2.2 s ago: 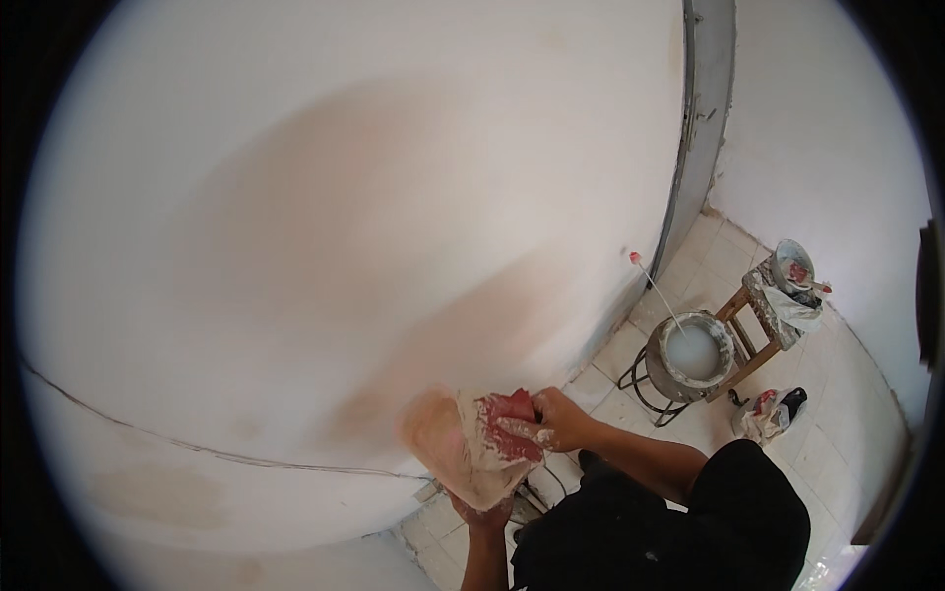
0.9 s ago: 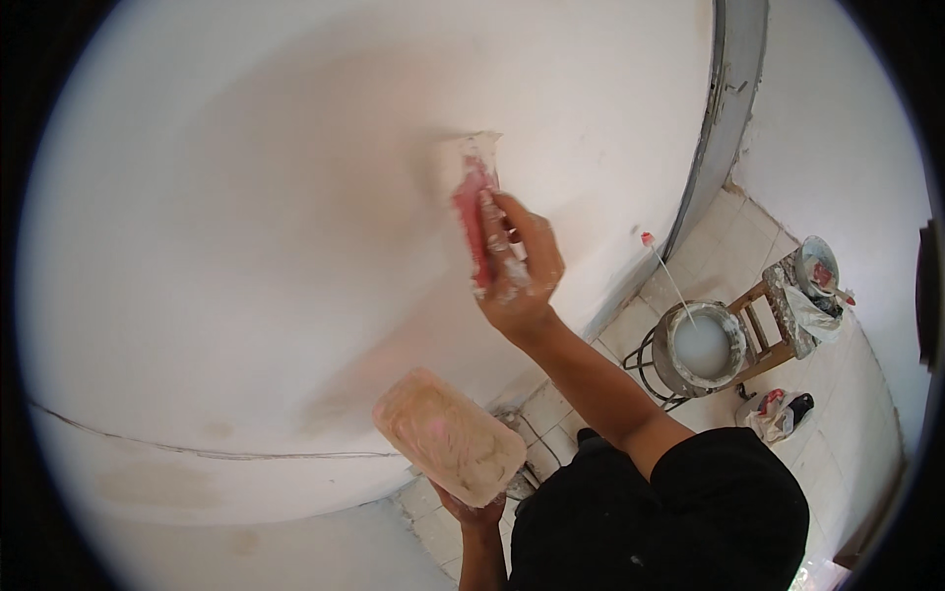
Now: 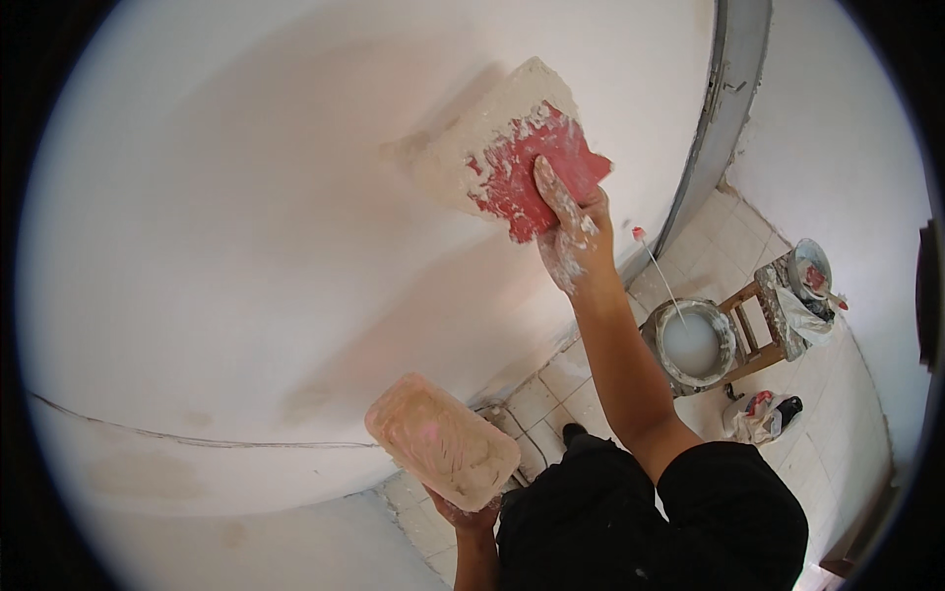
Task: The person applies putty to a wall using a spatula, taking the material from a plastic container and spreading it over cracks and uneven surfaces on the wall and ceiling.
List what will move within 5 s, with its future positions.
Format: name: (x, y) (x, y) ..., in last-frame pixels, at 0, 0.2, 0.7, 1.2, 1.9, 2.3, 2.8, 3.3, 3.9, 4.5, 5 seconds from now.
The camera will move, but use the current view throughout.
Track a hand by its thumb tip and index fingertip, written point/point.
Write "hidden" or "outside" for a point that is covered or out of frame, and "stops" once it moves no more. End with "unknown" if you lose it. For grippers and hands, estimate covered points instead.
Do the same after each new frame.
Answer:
red putty spatula: (509, 151) (505, 134) (556, 141) (510, 133) (548, 103) (520, 114) (507, 146) (490, 164) (449, 163) (504, 152) (428, 175)
left hand: (468, 477)/(435, 441) (457, 480)/(439, 445) (451, 488)/(434, 451) (439, 486)/(443, 446) (435, 478)/(435, 429) (427, 483)/(437, 431) (442, 489)/(432, 442) (441, 482)/(427, 443) (421, 477)/(424, 443) (437, 483)/(421, 445) (412, 486)/(433, 436)
right hand: (546, 173)/(536, 153) (535, 150)/(525, 137) (579, 160)/(570, 141) (540, 154)/(534, 142) (571, 135)/(566, 100) (544, 153)/(537, 114) (529, 185)/(527, 143) (505, 207)/(503, 170) (482, 218)/(477, 153) (517, 203)/(515, 155) (454, 223)/(444, 169)

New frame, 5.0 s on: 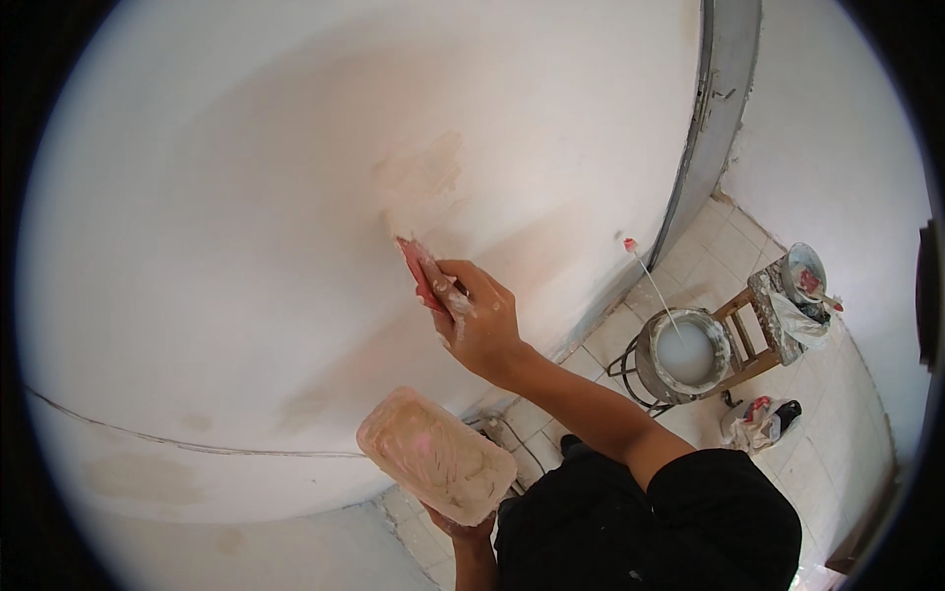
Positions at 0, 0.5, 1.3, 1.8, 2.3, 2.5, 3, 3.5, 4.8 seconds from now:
red putty spatula: (415, 259) (408, 249) (535, 239) (506, 242) (566, 237) (604, 290) (644, 331) (643, 362) (619, 371)
pink plastic putty container: (437, 455) (436, 455) (434, 448) (436, 454) (439, 459) (436, 468) (429, 495) (464, 507) (561, 405)
left hand: (421, 492)/(439, 452) (451, 490)/(429, 456) (433, 475)/(432, 452) (427, 494)/(434, 452) (423, 499)/(439, 455) (434, 502)/(435, 463) (435, 509)/(449, 475) (464, 518)/(484, 487) (561, 415)/(570, 404)
right hand: (440, 293)/(426, 257) (438, 291)/(420, 247) (538, 249)/(533, 245) (516, 242)/(510, 237) (577, 237)/(575, 222) (619, 293)/(618, 282) (658, 329)/(654, 319) (663, 354)/(652, 349) (629, 371)/(623, 366)

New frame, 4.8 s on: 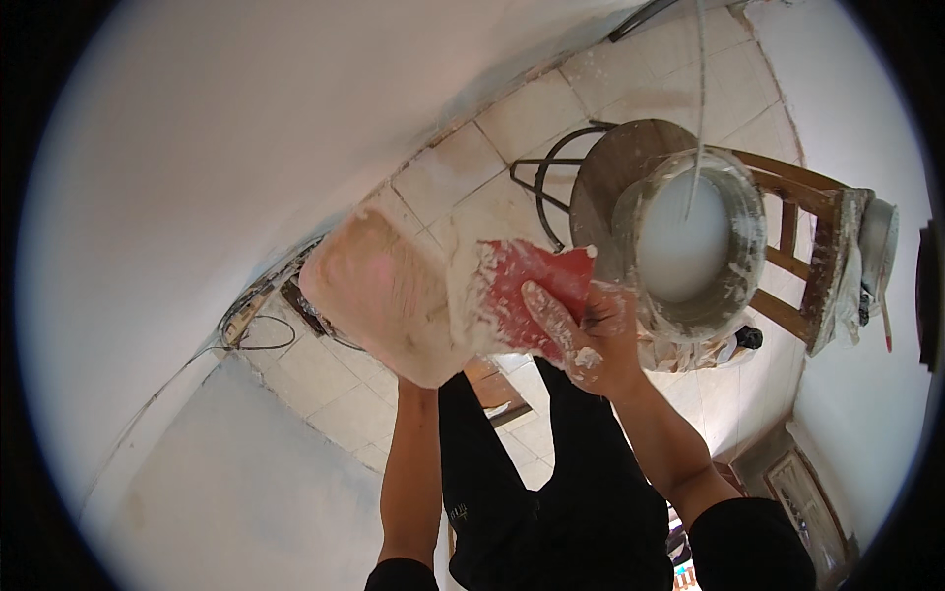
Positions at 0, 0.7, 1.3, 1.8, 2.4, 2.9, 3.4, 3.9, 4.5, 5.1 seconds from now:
red putty spatula: (509, 295) (398, 298) (398, 300) (433, 274) (416, 269) (420, 296) (409, 297) (454, 259) (445, 314) (461, 293)
pink plastic putty container: (391, 293) (391, 270) (390, 270) (411, 267) (403, 280) (402, 267) (404, 268) (414, 268) (438, 290) hidden
left hand: (386, 323)/(413, 285) (355, 310)/(374, 276) (358, 307)/(383, 269) (370, 303)/(404, 269) (368, 310)/(400, 277) (362, 307)/(389, 272) (371, 306)/(396, 275) (369, 292)/(395, 262) (397, 318)/(428, 290) unknown
right hand: (535, 304)/(522, 283) (415, 320)/(412, 305) (416, 318)/(424, 310) (438, 298)/(438, 281) (440, 294)/(432, 275) (442, 317)/(433, 296) (435, 317)/(423, 296) (467, 289)/(468, 277) (451, 329)/(457, 326) (472, 293)/(468, 289)

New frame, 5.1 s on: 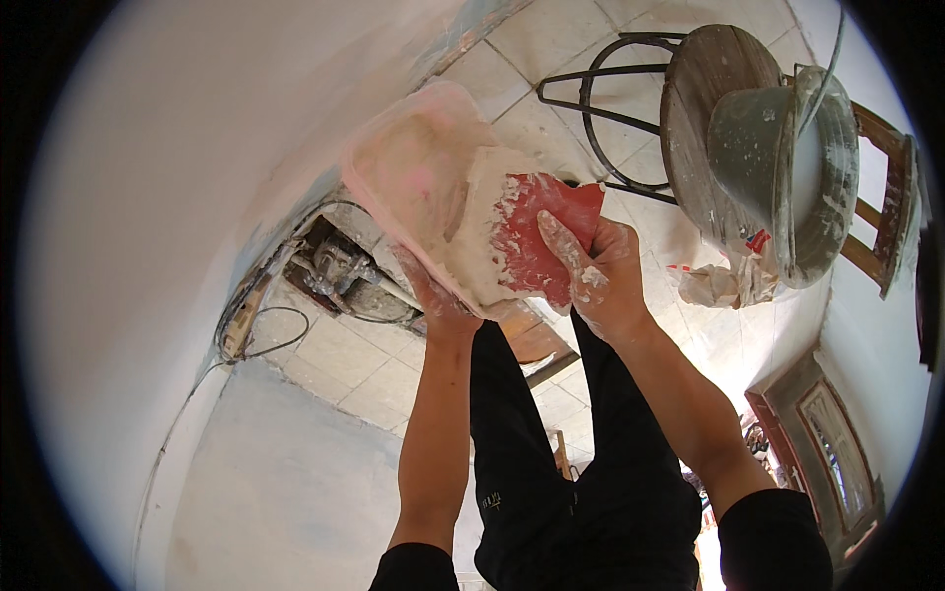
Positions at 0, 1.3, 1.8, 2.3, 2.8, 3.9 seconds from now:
red putty spatula: (524, 230) (528, 222) (544, 143) (487, 74) (412, 77) (463, 33)
pink plastic putty container: hidden (434, 199) (404, 275) (371, 310) stops
right hand: (543, 229)/(532, 223) (553, 220)/(541, 220) (562, 153)/(559, 138) (480, 68)/(476, 71) (402, 110)/(409, 104) (465, 37)/(458, 36)

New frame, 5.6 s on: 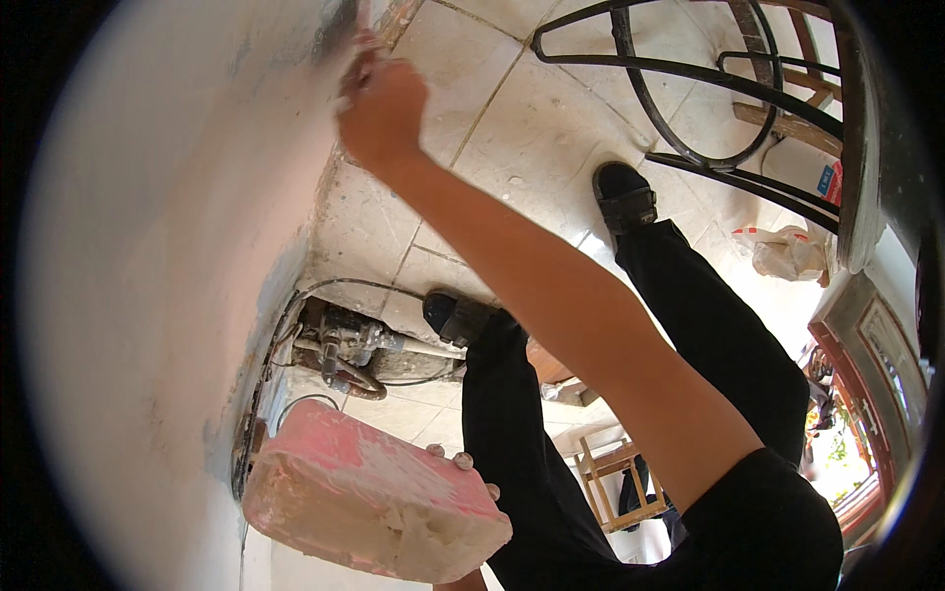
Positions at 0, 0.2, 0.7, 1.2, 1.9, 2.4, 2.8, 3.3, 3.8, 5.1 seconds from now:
red putty spatula: (363, 22) (313, 130) (382, 54) (374, 58) (344, 77) (317, 64) (401, 76) (320, 166) (361, 54) (422, 15)
pink plastic putty container: (375, 493) (369, 505) (373, 502) (373, 518) (377, 521) (383, 532) (379, 538) (371, 529) (362, 534) (363, 540)
left hand: (379, 499)/(402, 448) (374, 506)/(394, 459) (376, 508)/(393, 460) (375, 518)/(389, 466) (376, 523)/(389, 474) (386, 538)/(396, 488) (381, 540)/(396, 497) (370, 526)/(384, 486) (366, 523)/(380, 479) (367, 536)/(372, 485)
right hand: (348, 93)/(361, 90) (321, 190)/(330, 180) (379, 81)/(372, 65) (364, 139)/(367, 98) (343, 125)/(326, 97) (313, 140)/(309, 78) (399, 113)/(384, 96) (330, 188)/(314, 165) (359, 88)/(354, 61) (416, 27)/(415, 11)

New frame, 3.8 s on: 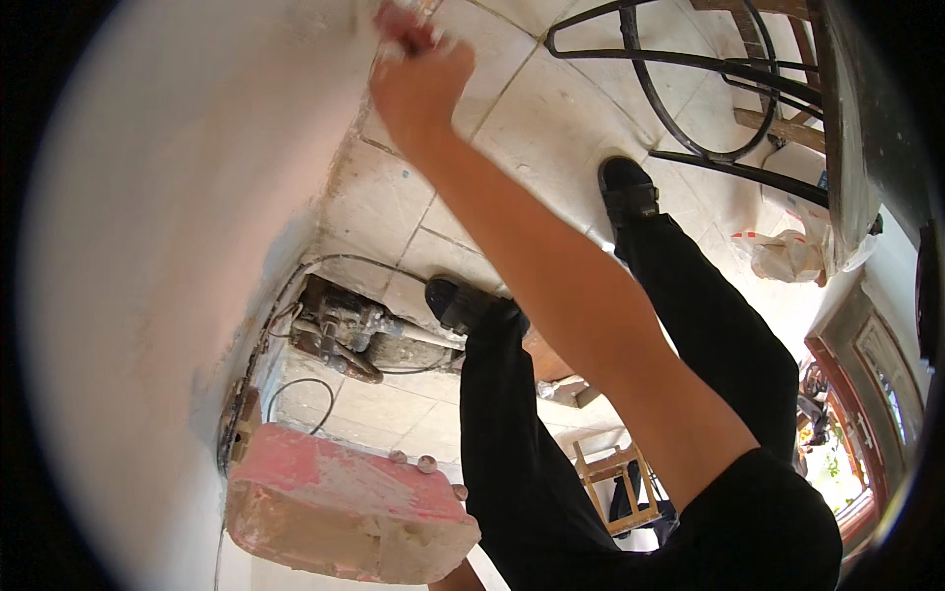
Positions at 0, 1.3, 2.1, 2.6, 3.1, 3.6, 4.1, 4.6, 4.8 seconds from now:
red putty spatula: (396, 24) (450, 0) outside (325, 157) (441, 9) (368, 99) (416, 18) (449, 26) (357, 6)
left hand: (355, 494)/(374, 447) (355, 508)/(365, 453) (342, 494)/(353, 456) (337, 494)/(342, 466) (340, 494)/(353, 463) (335, 491)/(350, 462) (338, 488)/(354, 460) stops
right hand: (390, 54)/(388, 29) (444, 10)/outside outside (348, 179)/(334, 149) (429, 24)/(430, 8) (376, 131)/(359, 118) (413, 36)/(406, 21) (420, 79)/(424, 46) (342, 39)/(348, 15)

